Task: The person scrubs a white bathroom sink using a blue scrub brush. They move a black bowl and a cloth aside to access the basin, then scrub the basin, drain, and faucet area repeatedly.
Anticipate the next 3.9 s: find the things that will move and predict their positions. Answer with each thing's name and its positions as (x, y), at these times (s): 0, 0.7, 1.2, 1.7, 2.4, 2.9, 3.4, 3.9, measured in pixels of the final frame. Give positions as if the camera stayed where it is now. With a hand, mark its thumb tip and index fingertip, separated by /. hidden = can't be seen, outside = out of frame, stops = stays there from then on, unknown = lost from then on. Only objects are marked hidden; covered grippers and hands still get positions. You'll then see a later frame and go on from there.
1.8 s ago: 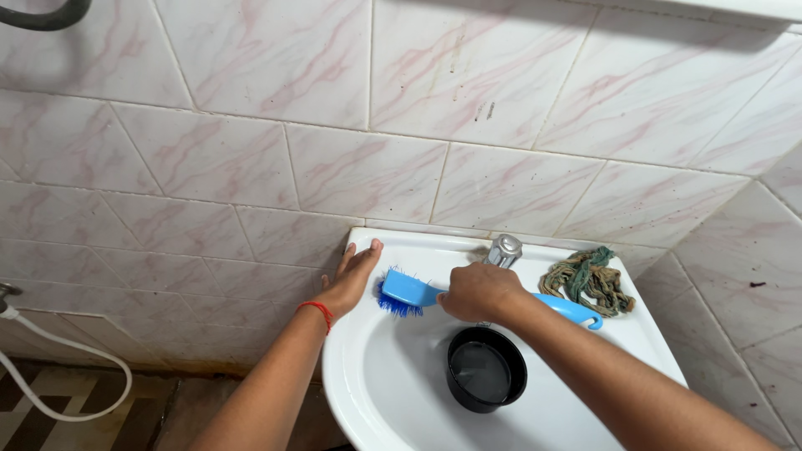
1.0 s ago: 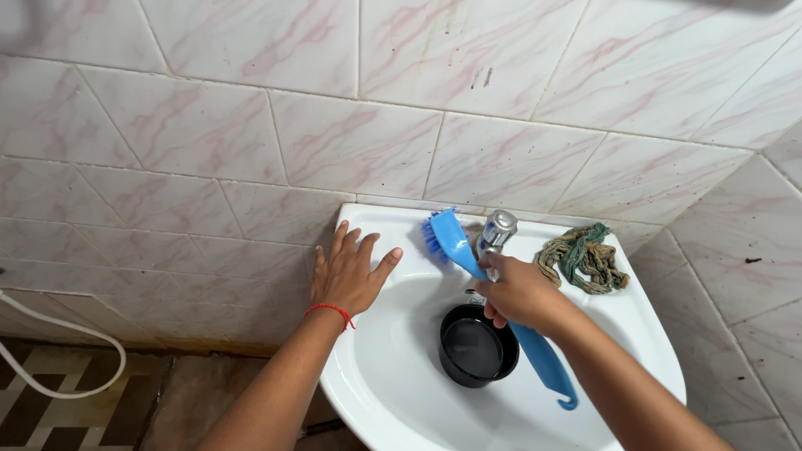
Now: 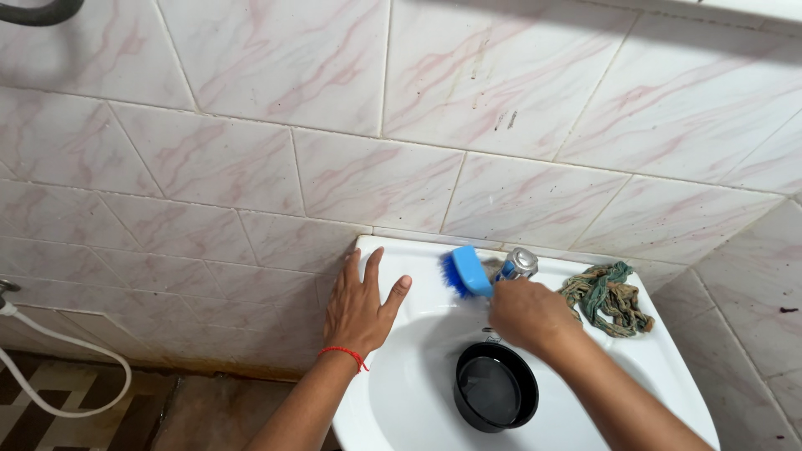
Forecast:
blue scrub brush: (516, 311) (506, 292) (484, 345) (473, 410) (434, 375) (437, 365) (438, 367) (433, 371)
left hand: (408, 280)/(377, 248) (408, 281)/(373, 244) (408, 279)/(378, 245) (416, 286)/(390, 256) (418, 288)/(392, 260) stops
right hand: (499, 302)/(506, 309) (495, 294)/(498, 304) (478, 340)/(483, 337) (447, 400)/(447, 399) (439, 356)/(422, 368) (435, 348)/(418, 361) (434, 347)/(418, 361) (430, 354)/(415, 367)

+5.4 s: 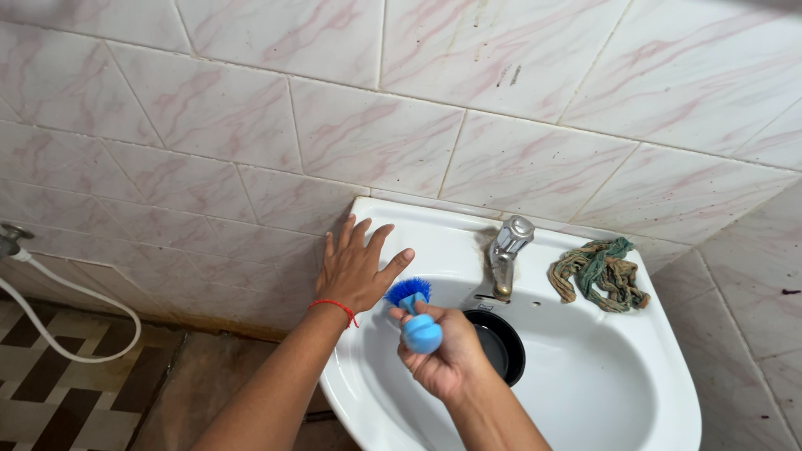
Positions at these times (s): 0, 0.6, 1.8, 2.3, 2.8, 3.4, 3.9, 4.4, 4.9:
blue scrub brush: (415, 316) (412, 400) (492, 422) (440, 363) (474, 388) (522, 415) (523, 404) (517, 407) (523, 402)
left hand: (413, 254)/(388, 227) (410, 255)/(387, 230) (415, 262)/(393, 238) (404, 248)/(395, 243) (413, 257)/(396, 243) (416, 262)/(396, 245) (414, 265)/(395, 251) stops
right hand: (423, 304)/(406, 310) (394, 395)/(407, 413) (485, 424)/(477, 423) (416, 372)/(423, 370) (454, 415)/(460, 408) (486, 446)/(499, 437) (511, 450)/(537, 433) (492, 441)/(517, 431) (500, 441)/(514, 434)

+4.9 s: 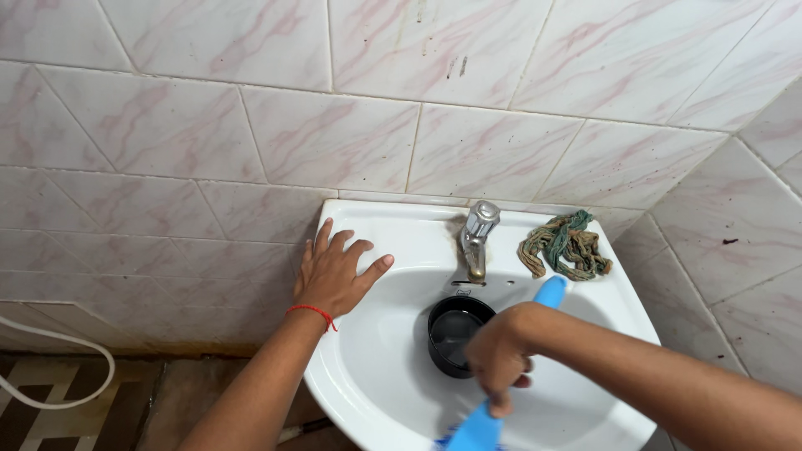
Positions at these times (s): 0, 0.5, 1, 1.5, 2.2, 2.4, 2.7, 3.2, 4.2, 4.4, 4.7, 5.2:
blue scrub brush: (508, 372) (474, 374) (471, 371) (466, 369) (435, 356) (443, 361) (424, 355) (419, 355) (434, 366) (481, 397) (503, 391) (556, 381)
right hand: (491, 411)/(503, 403) (447, 407)/(464, 393) (447, 411)/(475, 393) (446, 409)/(474, 390) (413, 397)/(442, 377) (416, 394)/(449, 383) (401, 392)/(432, 380) (382, 374)/(404, 369) (424, 373)/(417, 372) (472, 410)/(478, 420) (484, 412)/(522, 406) (545, 414)/(558, 419)

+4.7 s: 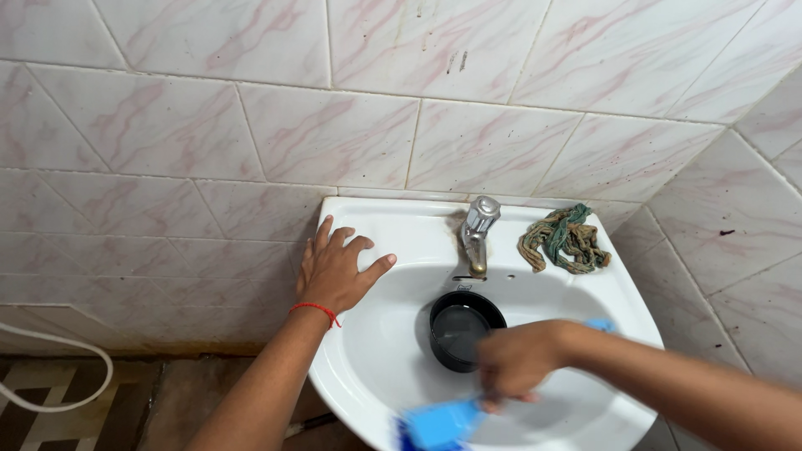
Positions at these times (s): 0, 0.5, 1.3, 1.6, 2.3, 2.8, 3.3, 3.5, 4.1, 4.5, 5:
blue scrub brush: (505, 386) (557, 375) (443, 371) (532, 380) (535, 361) (578, 374) (513, 366) (593, 371) (546, 378) (541, 385) (528, 378)
left hand: (394, 260)/(370, 251) (391, 263)/(370, 251) (391, 261)/(370, 250) (390, 262)/(370, 248) (393, 262)/(371, 249) (390, 263)/(369, 248) (391, 265)/(370, 249) (392, 264)/(370, 250) (405, 298)/(397, 242) (402, 300)/(396, 246) (399, 302)/(395, 247)
right hand: (487, 407)/(524, 401) (547, 408)/(560, 412) (427, 382)/(463, 384) (524, 408)/(542, 402) (520, 393)/(546, 389) (556, 411)/(584, 407) (500, 393)/(524, 387) (574, 404)/(596, 397) (530, 417)/(555, 412) (528, 413)/(555, 410) (528, 414)/(527, 393)

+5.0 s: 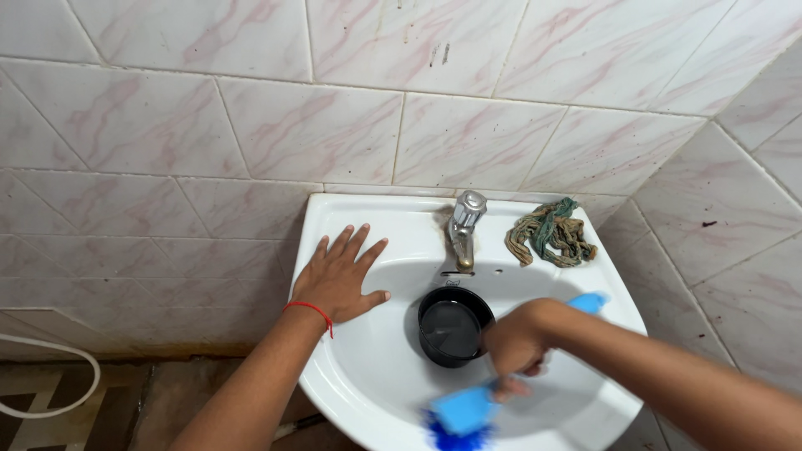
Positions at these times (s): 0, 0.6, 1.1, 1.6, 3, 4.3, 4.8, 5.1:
blue scrub brush: (516, 368) (556, 359) (546, 364) (509, 369) (582, 338) (472, 359) (459, 369) (570, 367)
right hand: (517, 404)/(516, 384) (541, 404)/(566, 391) (534, 405)/(559, 394) (496, 409)/(524, 398) (532, 391)/(567, 380) (452, 400)/(482, 392) (431, 392)/(468, 391) (543, 408)/(566, 401)

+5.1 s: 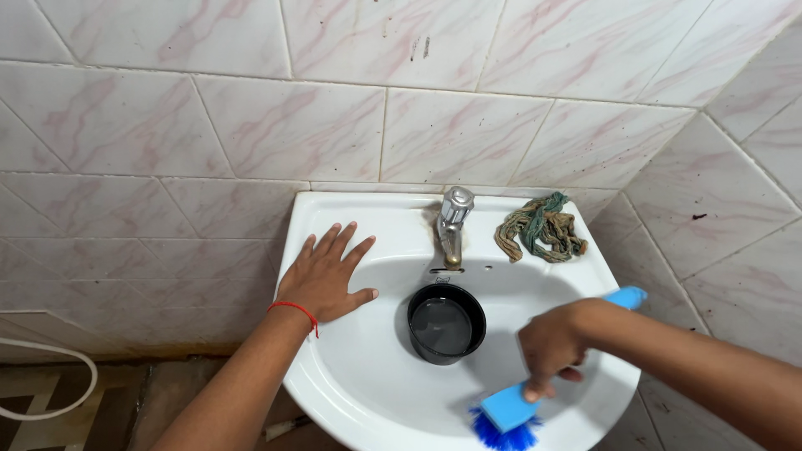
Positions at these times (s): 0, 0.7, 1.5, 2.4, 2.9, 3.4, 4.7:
blue scrub brush: (559, 363) (530, 357) (496, 368) (445, 367) (470, 365) (463, 365) (458, 367)
left hand: (376, 294)/(370, 240) (377, 293)/(370, 241) (378, 292)/(372, 238) (379, 294)/(372, 240) (378, 293)/(372, 239) (380, 294)/(373, 239) (384, 276)/(372, 238)
right hand: (531, 405)/(555, 398) (506, 406)/(537, 389) (456, 404)/(498, 393) (403, 390)/(447, 387) (431, 397)/(470, 391) (420, 396)/(462, 389) (408, 381)/(453, 383)

